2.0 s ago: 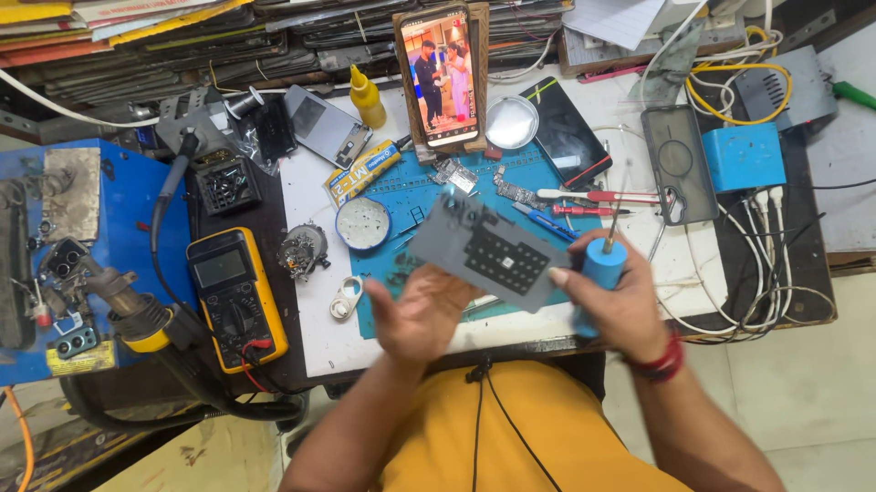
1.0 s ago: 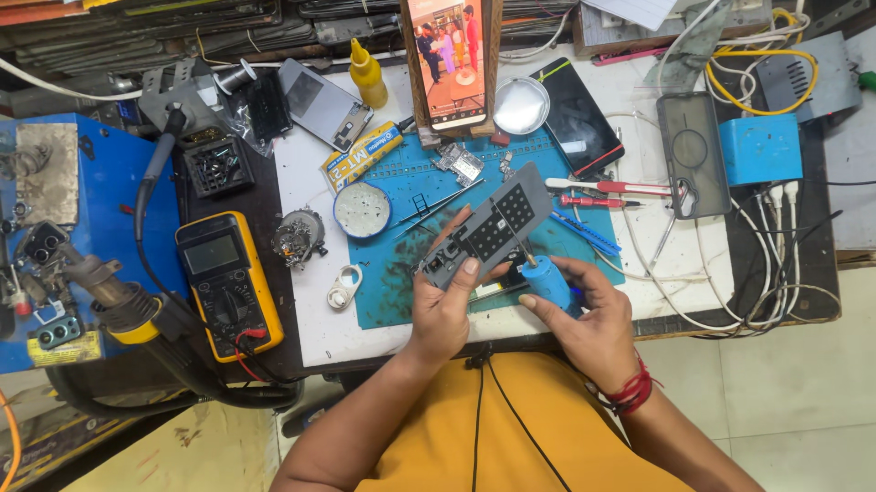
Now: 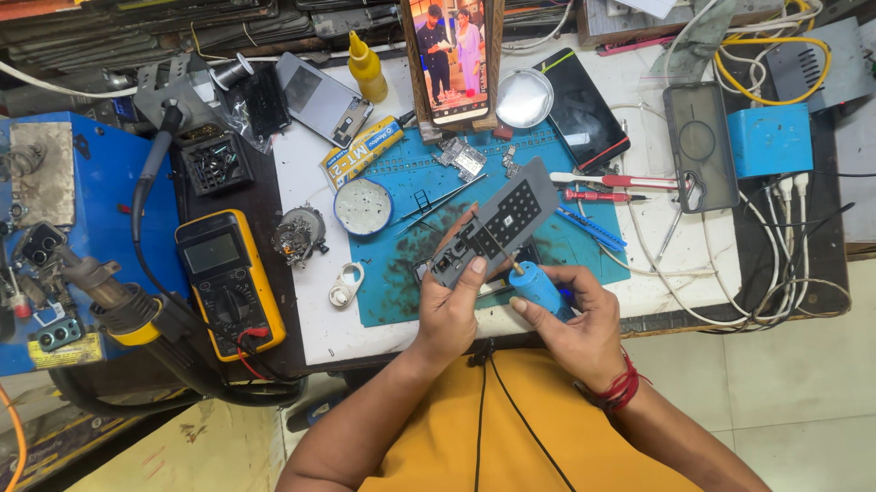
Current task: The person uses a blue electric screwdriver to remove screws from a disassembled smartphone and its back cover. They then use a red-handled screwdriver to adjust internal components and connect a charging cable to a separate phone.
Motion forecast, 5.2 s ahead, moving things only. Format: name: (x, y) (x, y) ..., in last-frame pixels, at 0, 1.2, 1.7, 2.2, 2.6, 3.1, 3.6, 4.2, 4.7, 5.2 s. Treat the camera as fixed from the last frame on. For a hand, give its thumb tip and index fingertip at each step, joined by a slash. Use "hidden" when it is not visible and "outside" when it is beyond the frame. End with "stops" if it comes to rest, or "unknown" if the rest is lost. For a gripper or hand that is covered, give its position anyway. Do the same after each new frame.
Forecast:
gray phone back cover: (494, 225) (497, 222) (500, 223) (502, 224) (510, 226) (520, 229) (528, 243) (502, 221) (509, 228) (511, 231)
blue electric screwdriver: (541, 291) (531, 301) (531, 302) (529, 318) (529, 332) (528, 335) (534, 333) (530, 314) (524, 318) (522, 322)
left hand: (481, 258)/(475, 209) (485, 267)/(489, 226) (484, 268)/(487, 225) (484, 267)/(504, 248) (487, 269)/(509, 253) (492, 271)/(515, 263) (503, 280)/(518, 278) (485, 263)/(504, 247) (489, 270)/(509, 251) (489, 270)/(496, 232)
right hand: (520, 304)/(538, 275) (513, 316)/(529, 285) (513, 320)/(524, 287) (520, 323)/(518, 294) (524, 326)/(512, 307) (524, 324)/(508, 305) (533, 323)/(515, 302) (514, 334)/(523, 301) (509, 339)/(516, 306) (508, 345)/(513, 309)

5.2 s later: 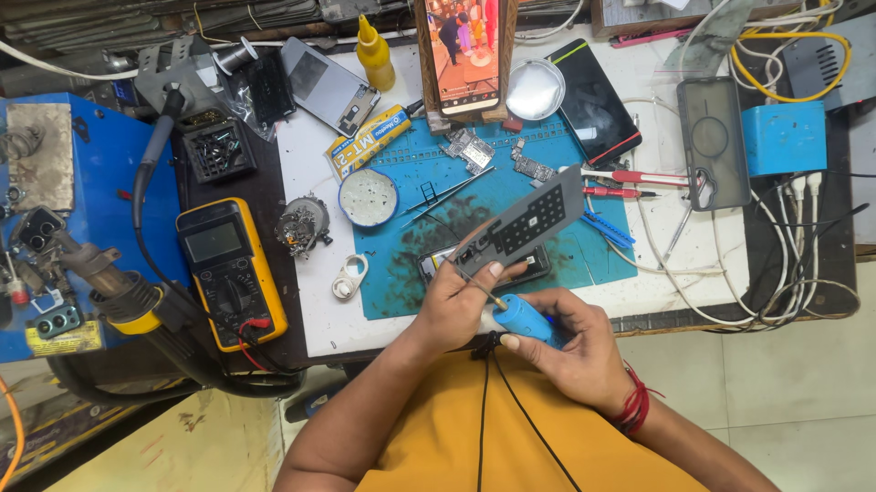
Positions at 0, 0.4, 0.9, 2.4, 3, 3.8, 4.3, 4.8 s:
gray phone back cover: (517, 225) (500, 216) (497, 215) (497, 174) (489, 158) (467, 197) (411, 172) (404, 178)
blue electric screwdriver: (526, 318) (553, 301) (542, 305) (552, 296) (544, 322) (536, 258) (544, 301) (538, 303)
left hand: (494, 264)/(502, 226) (478, 251)/(495, 226) (476, 252)/(493, 225) (462, 213)/(485, 186) (436, 190)/(478, 163) (399, 181)/(507, 165) (340, 197)/(440, 133) (329, 205)/(428, 131)
right hand: (511, 340)/(517, 305) (534, 314)/(547, 285) (525, 319)/(536, 289) (533, 307)/(552, 279) (530, 328)/(531, 290) (528, 283)/(528, 242) (527, 314)/(538, 287) (522, 316)/(534, 290)

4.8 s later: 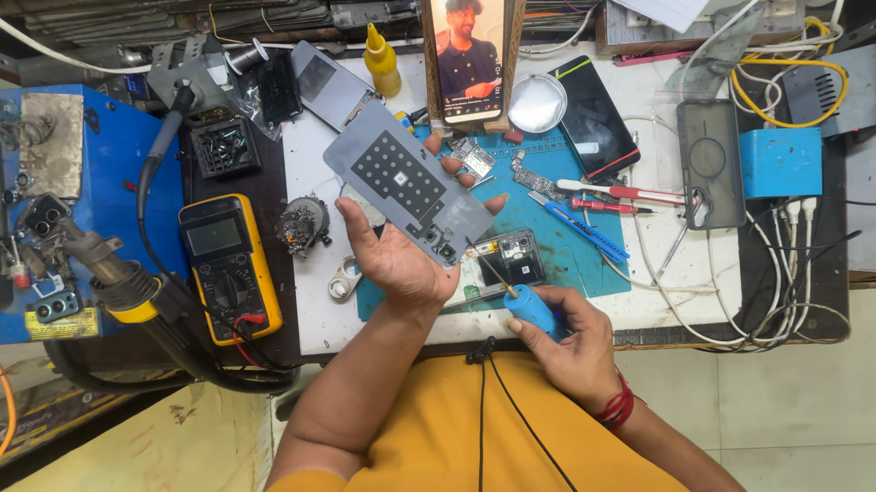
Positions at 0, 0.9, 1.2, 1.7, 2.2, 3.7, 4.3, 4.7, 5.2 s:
gray phone back cover: (407, 182) (402, 185) (395, 183) stops
left hand: (332, 204)/(432, 137) (328, 207)/(424, 139) (319, 208)/(416, 137) (318, 219)/(409, 141) (322, 227)/(410, 143) (319, 223)/(406, 140) (316, 217)/(408, 139) (316, 213)/(411, 138) (318, 208)/(412, 141)
right hand: (516, 324)/(529, 298) (508, 332)/(520, 305) (504, 337)/(516, 308) (505, 335)/(519, 307) (507, 333)/(522, 303) (504, 336)/(517, 308) stops

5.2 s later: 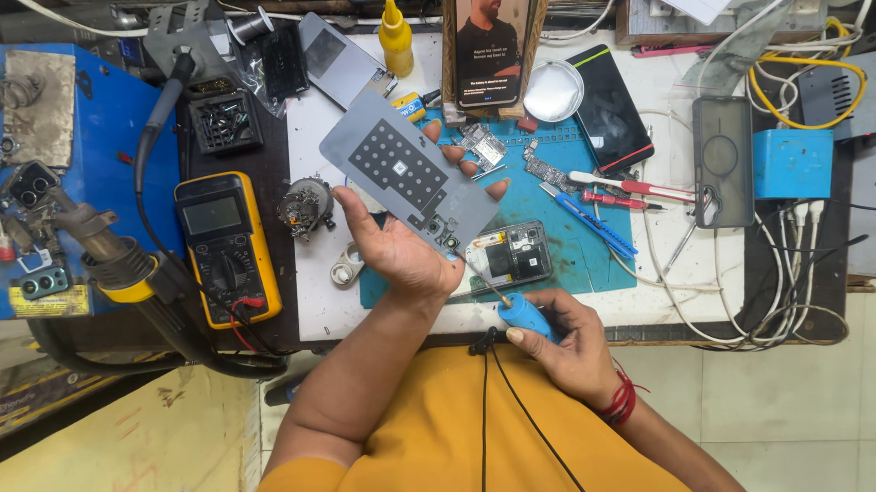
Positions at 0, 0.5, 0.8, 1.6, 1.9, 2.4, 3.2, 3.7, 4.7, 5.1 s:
gray phone back cover: (408, 171) (417, 172) (417, 172) (417, 179) (416, 179) (417, 178) (415, 178) (417, 178) (424, 181) (428, 182)
blue electric screwdriver: (527, 317) (525, 318) (526, 320) (528, 318) (528, 318) (530, 315) (533, 316) (533, 315) (545, 308) (545, 309)
left hand: (329, 191)/(430, 125) (334, 186)/(441, 129) (337, 185)/(445, 130) (334, 206)/(445, 135) (332, 210)/(442, 137) (331, 207)/(445, 134) (330, 208)/(445, 138) (332, 209)/(446, 140) (342, 215)/(459, 148) (343, 211)/(463, 146)
right hand: (511, 335)/(518, 306) (509, 336)/(516, 306) (507, 336)/(516, 306) (510, 333)/(524, 302) (509, 332)/(523, 302) (511, 328)/(530, 297) (516, 329)/(537, 297) (517, 329)/(538, 296) (524, 318)/(546, 287) (525, 322)/(547, 291)

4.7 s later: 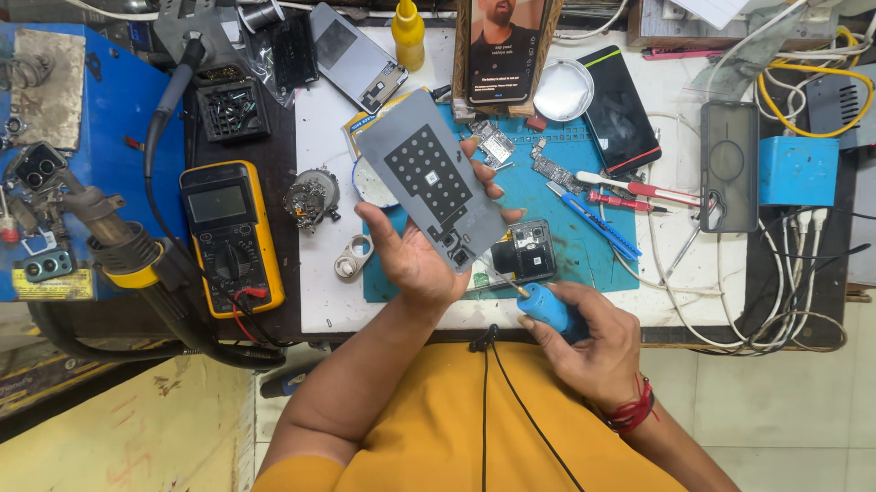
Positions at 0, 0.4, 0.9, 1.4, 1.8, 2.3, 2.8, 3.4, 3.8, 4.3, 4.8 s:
gray phone back cover: (431, 179) (435, 180) (434, 181) (433, 181) (436, 181) (444, 181) (425, 184) (457, 208) (496, 230) (506, 205) (540, 181)
blue electric screwdriver: (549, 309) (549, 310) (549, 310) (548, 311) (548, 312) (558, 308) (539, 316) (531, 321) (555, 297) (593, 267) (566, 255)
left hand: (348, 212)/(467, 147) (350, 208)/(470, 145) (349, 209)/(469, 148) (350, 211)/(470, 148) (348, 207)/(473, 151) (357, 205)/(482, 151) (352, 236)/(456, 148) (431, 226)/(474, 160) (406, 205)/(429, 186) (461, 208)/(486, 198) (505, 203)/(519, 176)
right hand: (528, 319)/(551, 287) (529, 323)/(551, 291) (528, 321)/(553, 291) (526, 324)/(550, 292) (528, 326)/(549, 295) (537, 320)/(562, 289) (524, 330)/(544, 296) (533, 327)/(522, 290) (539, 313)/(551, 278) (568, 279)/(592, 251) (547, 263)/(569, 243)

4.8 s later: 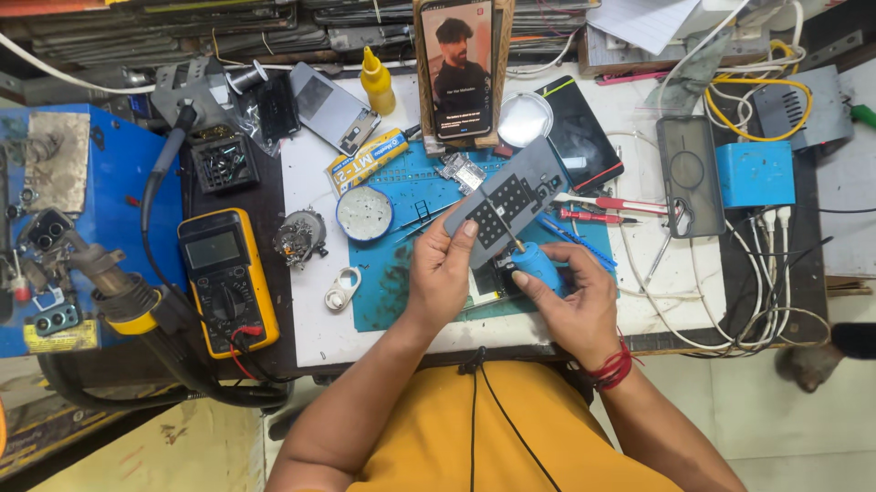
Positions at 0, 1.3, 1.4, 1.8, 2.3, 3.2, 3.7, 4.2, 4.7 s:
gray phone back cover: (505, 202) (510, 180) stops
blue electric screwdriver: (539, 269) (605, 278) (598, 287) (530, 379) (574, 422) (661, 232) stops
disassembled smartphone: (486, 276) (486, 276) (486, 276) (486, 276) (486, 276) (486, 314) (440, 285) (420, 274) (421, 277)
red-handled precision screwdriver: (595, 216) (595, 216) (595, 216) (595, 216) (595, 216) (575, 231) (599, 215) (548, 210) (540, 207)
left hand: (473, 224)/(485, 199) (431, 212)/(412, 172) (416, 243)/(406, 210) (455, 394)/(455, 375) (438, 389)/(442, 392) (491, 327)/(472, 302) (439, 302)/(446, 290) (495, 354)/(507, 336) (428, 311)/(403, 255)
right hand: (520, 278)/(539, 257) (589, 288)/(607, 266) (582, 297)/(599, 274) (521, 415)/(526, 372) (569, 466)/(578, 421) (594, 253)/(596, 240) (594, 234)/(604, 227) (526, 226)/(571, 183) (512, 222)/(533, 191)

